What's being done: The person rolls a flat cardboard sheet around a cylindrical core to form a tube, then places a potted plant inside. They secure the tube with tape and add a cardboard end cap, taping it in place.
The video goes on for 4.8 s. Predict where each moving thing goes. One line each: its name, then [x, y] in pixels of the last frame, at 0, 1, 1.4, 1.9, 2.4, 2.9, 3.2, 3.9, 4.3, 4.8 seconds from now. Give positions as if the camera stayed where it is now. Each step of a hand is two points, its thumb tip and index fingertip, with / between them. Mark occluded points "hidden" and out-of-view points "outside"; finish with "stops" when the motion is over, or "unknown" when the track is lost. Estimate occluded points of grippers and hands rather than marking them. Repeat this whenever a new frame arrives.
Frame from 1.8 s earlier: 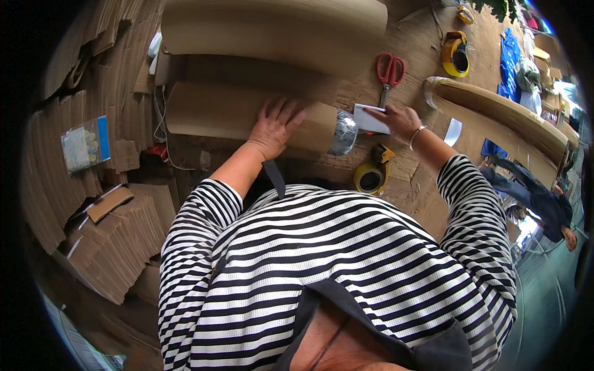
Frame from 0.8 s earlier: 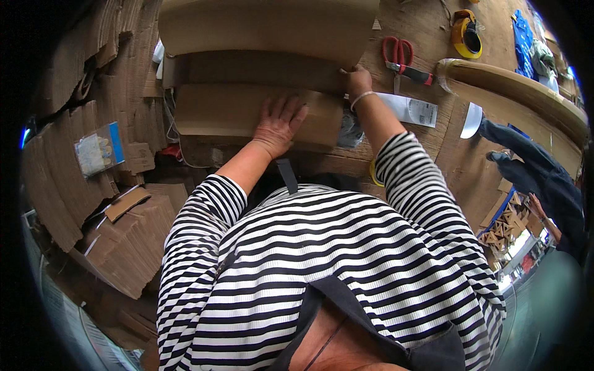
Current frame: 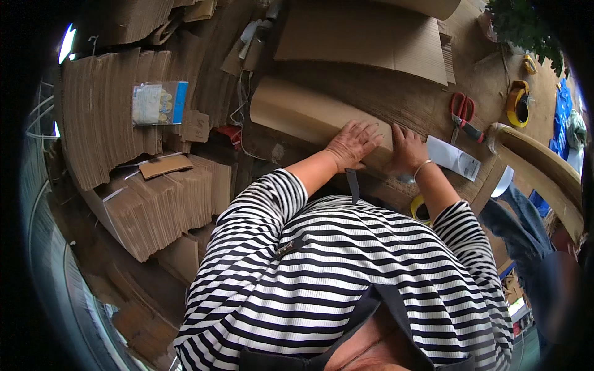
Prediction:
rolled cardboard tube with wrapped plant: [325, 122] [335, 151] [340, 150] [346, 155] [338, 158] [337, 162] [343, 164] [332, 174] [331, 173] [319, 178]
yellow tape dispenser: [420, 209] [420, 209] [420, 209] [420, 209] [420, 209] [420, 209] [420, 209] [420, 209] [428, 195] [399, 183]
left hand: [364, 165]/[380, 137] [385, 142]/[387, 139] [374, 163]/[389, 154] [369, 167]/[391, 149] [362, 186]/[389, 167] [365, 189]/[383, 174] [363, 179]/[379, 157] [358, 186]/[374, 165] [365, 186]/[380, 168] [376, 186]/[386, 175]
right hand: [387, 167]/[395, 125] [373, 185]/[381, 153] [375, 173]/[378, 152] [377, 189]/[416, 167] [374, 195]/[406, 171] [370, 201]/[399, 180] [375, 190]/[399, 168] [405, 195]/[438, 189] [431, 204]/[436, 192] [400, 195]/[413, 169]

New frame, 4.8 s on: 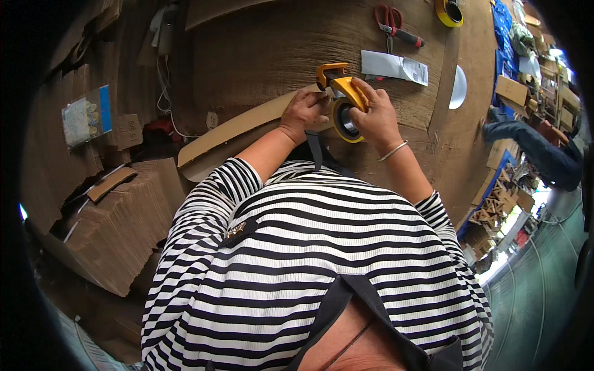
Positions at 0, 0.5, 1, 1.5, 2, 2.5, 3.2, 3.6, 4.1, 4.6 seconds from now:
rolled cardboard tube with wrapped plant: [260, 128] [257, 128] [259, 121] [260, 118] [255, 124] [257, 124] [264, 114] [262, 113] stops
yellow tape dispenser: [345, 100] [339, 99] [348, 105] [351, 108] [348, 104] [350, 88] [332, 89] [333, 91] [328, 91] [351, 144]
left hand: [323, 117]/[329, 100] [324, 108]/[326, 103] [326, 111]/[329, 106] [326, 111]/[334, 102] [322, 115]/[326, 103] [327, 115]/[326, 102] [318, 111]/[321, 100] [316, 112]/[321, 102] [315, 113]/[322, 98] [317, 111]/[324, 88]
right hand: [351, 111]/[355, 81] [341, 108]/[351, 77] [348, 112]/[358, 84] [353, 115]/[364, 88] [352, 114]/[362, 82] [352, 97]/[363, 64] [333, 109]/[345, 81] [330, 98]/[342, 77] [328, 105]/[339, 77] [352, 169]/[364, 136]

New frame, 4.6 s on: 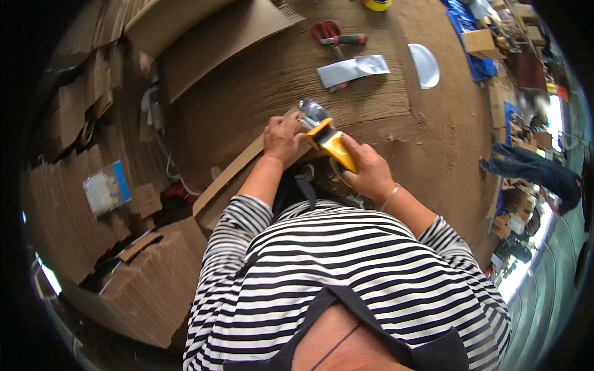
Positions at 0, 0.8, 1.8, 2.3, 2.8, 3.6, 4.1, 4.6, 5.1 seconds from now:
rolled cardboard tube with wrapped plant: [252, 156] [257, 159] [251, 141] [219, 113] [225, 111] [267, 143] [234, 105] [243, 104] [250, 121]
yellow tape dispenser: [334, 148] [347, 151] [344, 151] [300, 74] [324, 117] [328, 140] [345, 83] [373, 141] [369, 110]
left hand: [303, 137]/[299, 114] [296, 130]/[289, 102] [286, 127]/[273, 91] [267, 105]/[257, 69] [265, 100]/[247, 63] [295, 128]/[303, 107] [287, 104]/[288, 65] [286, 108]/[293, 73] [245, 144]/[242, 107]
right hand: [346, 172]/[343, 136] [333, 169]/[329, 140] [339, 177]/[334, 149] [295, 118]/[292, 86] [325, 161]/[321, 130] [333, 176]/[332, 148] [312, 129]/[318, 96] [361, 179]/[373, 150] [368, 122]/[380, 116]

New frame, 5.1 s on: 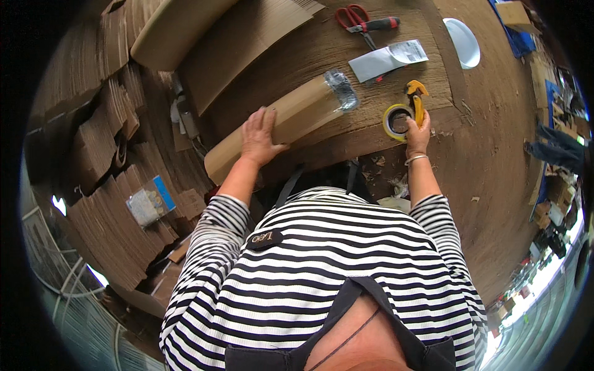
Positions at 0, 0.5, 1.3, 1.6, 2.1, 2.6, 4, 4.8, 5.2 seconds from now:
rolled cardboard tube with wrapped plant: [283, 122] [278, 123] [328, 86] [363, 50] [432, 63] [447, 93] [416, 87] [252, 121] [247, 117]
yellow tape dispenser: [407, 113] [407, 136] stops
left hand: [282, 146]/[273, 110] [224, 176]/[206, 152] [330, 208]/[338, 178] [343, 84]/outside [454, 126]/outside [456, 167]/outside [421, 175]/[407, 13] [166, 220]/[112, 138] [229, 117]/[173, 56]
right hand: [408, 116]/[420, 108] [348, 95]/[365, 73] [364, 45]/[346, 40] [447, 51]/[393, 8] [456, 80]/[437, 2] [469, 106]/[448, 36] [466, 137]/[451, 88] [325, 77]/[320, 75] [320, 96]/[322, 93]

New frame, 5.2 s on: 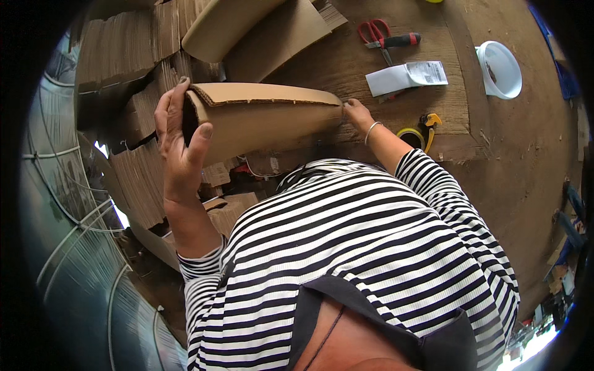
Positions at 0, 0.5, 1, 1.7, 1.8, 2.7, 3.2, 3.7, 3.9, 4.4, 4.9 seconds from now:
rolled cardboard tube with wrapped plant: [260, 116] [234, 124] [231, 126] [241, 129] [240, 126] [251, 137] [266, 126] [184, 181] [168, 200] [193, 186] [195, 198]
left hand: [210, 127]/[187, 85] [188, 142]/[178, 87] [193, 104]/[186, 75] [212, 115]/[198, 85] [208, 111]/[195, 82] [223, 129]/[208, 93] [208, 120]/[200, 89] [135, 207]/[138, 185] [125, 225]/[127, 212] [171, 185]/[169, 180] [175, 198]/[174, 195]
right hand: [343, 104]/[348, 100] [318, 104]/[319, 55] [219, 130]/[238, 111] [243, 139]/[249, 136] [237, 134]/[243, 132] [256, 127]/[240, 98] [264, 89]/[262, 77] [172, 128]/[166, 121] [157, 156]/[152, 149] [182, 166]/[181, 157] [191, 176]/[184, 166]

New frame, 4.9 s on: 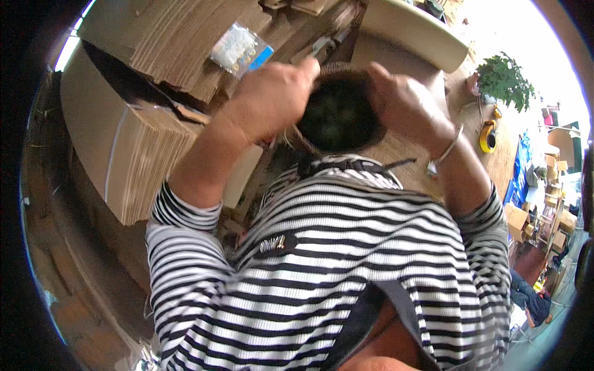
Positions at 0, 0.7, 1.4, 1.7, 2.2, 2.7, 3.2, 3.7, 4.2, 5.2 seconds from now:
rolled cardboard tube with wrapped plant: [336, 111] [351, 110] [334, 106] [376, 119] [387, 125] [362, 136] [372, 144] [373, 145] [368, 151] [388, 150]
yellow tape dispenser: [444, 207] [444, 207] [444, 207] [444, 207] [444, 207] [444, 207] [444, 207] [444, 207] [439, 208] [461, 198]
left hand: [306, 78]/[302, 72] [309, 67]/[306, 59] [374, 125]/[376, 79] [383, 105]/[385, 90] [417, 81]/[412, 65] [290, 106]/[288, 103] [388, 153]/[396, 129] [380, 162]/[398, 136] [375, 174]/[395, 151] [421, 182]/[424, 177]
right hand: [373, 94]/[372, 77] [383, 86]/[378, 68] [376, 94]/[361, 75] [397, 135]/[393, 123] [411, 138]/[395, 140] [425, 154]/[412, 151] [410, 158]/[415, 152] [401, 166]/[411, 162] [416, 202]/[424, 213] [414, 203]/[435, 199]

